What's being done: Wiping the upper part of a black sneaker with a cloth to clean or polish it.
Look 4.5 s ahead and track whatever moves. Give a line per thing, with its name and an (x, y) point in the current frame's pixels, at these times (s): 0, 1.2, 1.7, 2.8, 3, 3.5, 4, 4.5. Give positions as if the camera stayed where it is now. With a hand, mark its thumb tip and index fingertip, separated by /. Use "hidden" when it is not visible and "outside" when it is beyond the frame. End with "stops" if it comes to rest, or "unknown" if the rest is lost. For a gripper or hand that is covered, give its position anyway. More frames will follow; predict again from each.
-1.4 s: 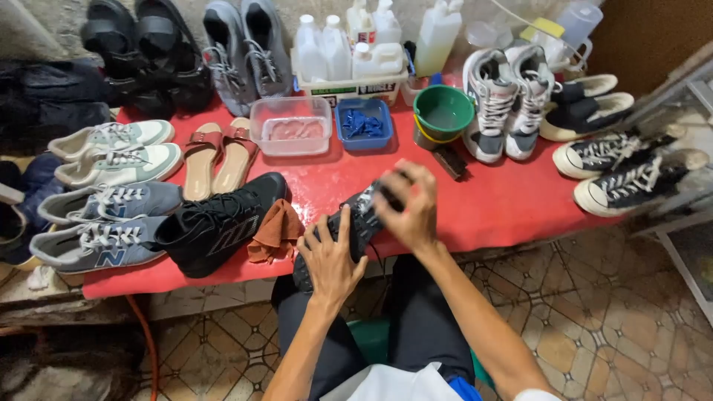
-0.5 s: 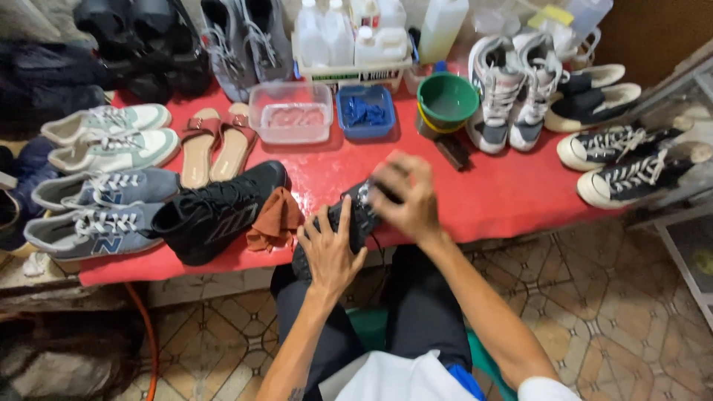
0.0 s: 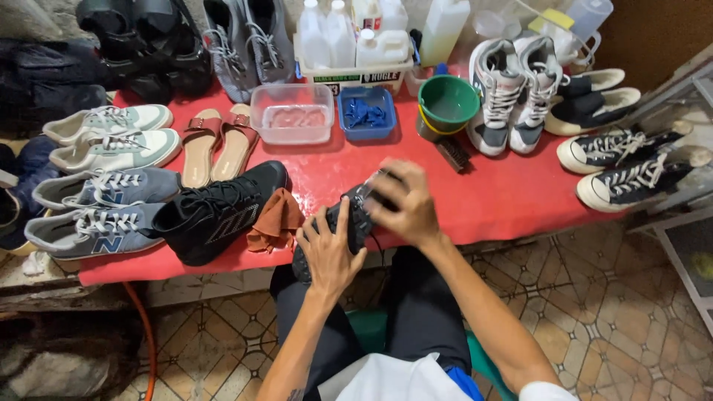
dark scrubbing brush: (387, 192) (382, 210) (380, 212) (373, 202) stops
left hand: (361, 251)/(345, 199) (360, 247)/(337, 198) (357, 246)/(332, 197) (359, 249)/(336, 201) (358, 247)/(337, 200) (362, 251)/(336, 202) (364, 251)/(339, 205) (360, 249)/(333, 208)
right hand: (366, 202)/(369, 181) (368, 228)/(367, 209) (365, 228)/(364, 225) (359, 221)/(354, 202) (356, 227)/(353, 209) (355, 219)/(355, 200) (355, 211)/(357, 193) (350, 217)/(353, 197)

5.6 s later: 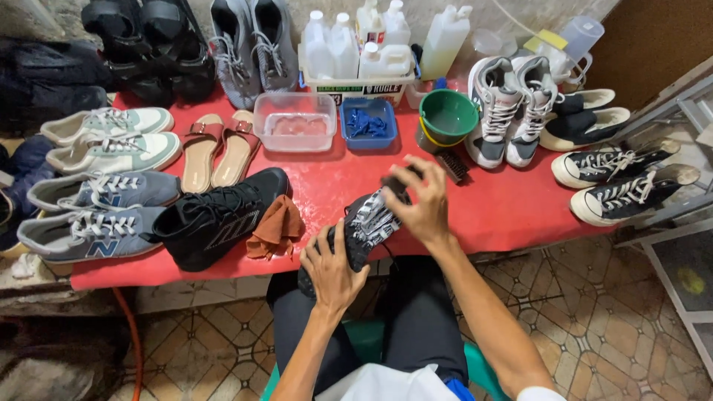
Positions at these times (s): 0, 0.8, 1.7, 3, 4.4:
dark scrubbing brush: (402, 185) (407, 195) (386, 231) (407, 195) (408, 200)
right hand: (386, 191)/(392, 171) (392, 206)/(399, 183) (368, 254)/(367, 236) (386, 210)/(393, 190) (389, 214)/(397, 194)

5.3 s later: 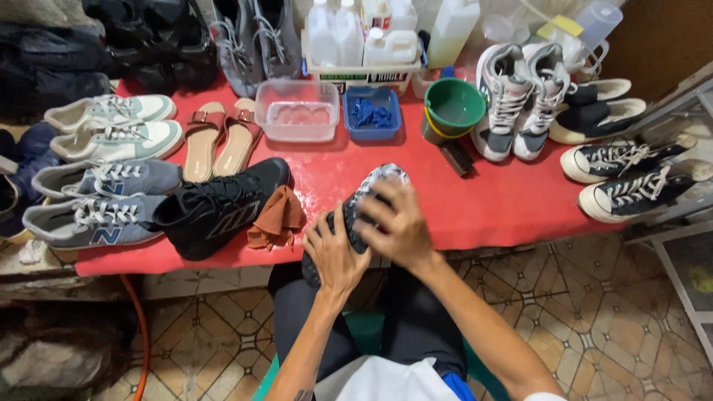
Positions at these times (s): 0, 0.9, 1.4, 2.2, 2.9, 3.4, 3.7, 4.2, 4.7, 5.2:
dark scrubbing brush: (375, 208) (379, 201) (377, 206) (380, 198) (410, 185) (413, 178) (411, 173) (398, 188) (389, 202) (395, 209)
right hand: (353, 223)/(357, 202) (362, 218)/(360, 196) (361, 227)/(356, 207) (365, 219)/(363, 199) (391, 189)/(397, 172) (396, 185)/(403, 164) (395, 179)/(401, 159) (382, 190)/(383, 170) (370, 220)/(366, 198) (378, 230)/(379, 209)

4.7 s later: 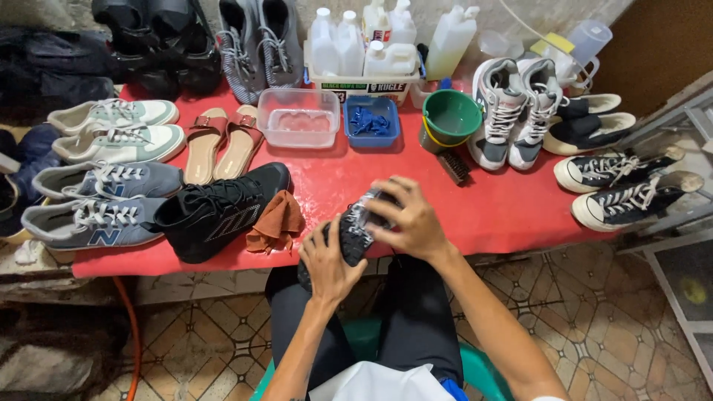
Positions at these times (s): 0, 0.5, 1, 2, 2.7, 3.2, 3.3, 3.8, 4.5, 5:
black sneaker with soapy sole: (352, 234) (351, 231) (351, 228) (346, 225) (349, 223) (341, 221) stops
dark scrubbing brush: (385, 208) (392, 215) (394, 221) (396, 210) (379, 212) (388, 205) (389, 207) (378, 218) (397, 193) (395, 201)
left hand: (361, 265)/(338, 217) (359, 261)/(333, 214) (360, 259)/(333, 212) (356, 255)/(325, 212) (360, 254)/(332, 211) (352, 251)/(327, 203) stops
right hand: (367, 226)/(364, 204) (375, 235)/(376, 215) (375, 232)/(382, 231) (383, 220)/(392, 203) (360, 235)/(359, 219) (369, 219)/(375, 200) (369, 225)/(372, 205) (359, 238)/(360, 219) (377, 205)/(388, 183) (376, 212)/(384, 193)

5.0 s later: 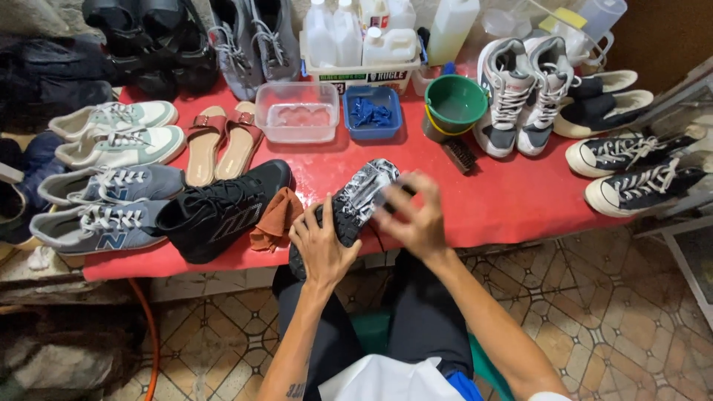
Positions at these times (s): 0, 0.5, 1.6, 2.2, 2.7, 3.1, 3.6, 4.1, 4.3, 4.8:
dark scrubbing brush: (396, 197) (382, 210) (387, 195) (382, 189) (392, 180) (368, 195) (371, 192) (389, 186) (394, 183) (384, 212)
right hand: (377, 209)/(384, 189) (366, 228)/(365, 210) (366, 209)/(371, 190) (363, 196)/(369, 179) (371, 185)/(383, 167) (351, 210)/(351, 193) (348, 200)/(351, 187) (371, 191)/(377, 177) (377, 192)/(384, 172) (367, 220)/(370, 214)

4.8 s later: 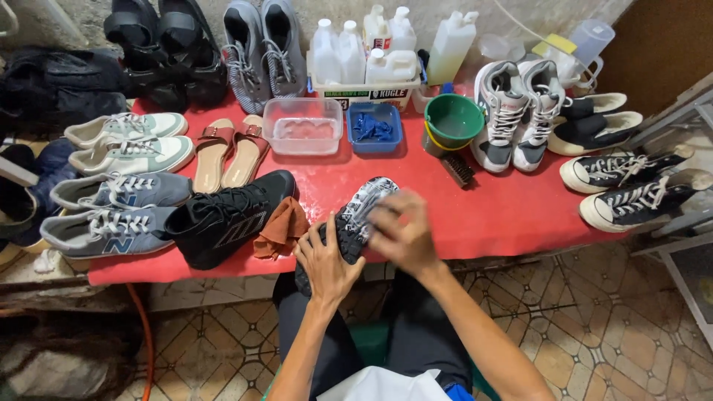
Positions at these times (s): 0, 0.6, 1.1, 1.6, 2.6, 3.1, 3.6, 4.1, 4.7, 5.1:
dark scrubbing brush: (385, 219) (392, 202) (392, 194) (392, 192) (379, 203) (392, 204) (402, 217) (396, 220) (381, 234) (399, 211)
left hand: (359, 260)/(331, 214) (363, 261)/(337, 213) (364, 262)/(339, 213) (365, 264)/(344, 216) (367, 267)/(347, 217) (362, 265)/(338, 216) (359, 263)/(332, 214) (356, 258)/(326, 213) stops
right hand: (369, 227)/(372, 222) (374, 213)/(379, 196) (375, 203)/(381, 184) (373, 199)/(378, 182) (361, 221)/(362, 203) (373, 215)/(374, 201) (385, 225)/(389, 211) (380, 237)/(383, 233) (366, 259)/(365, 241) (376, 223)/(387, 207)

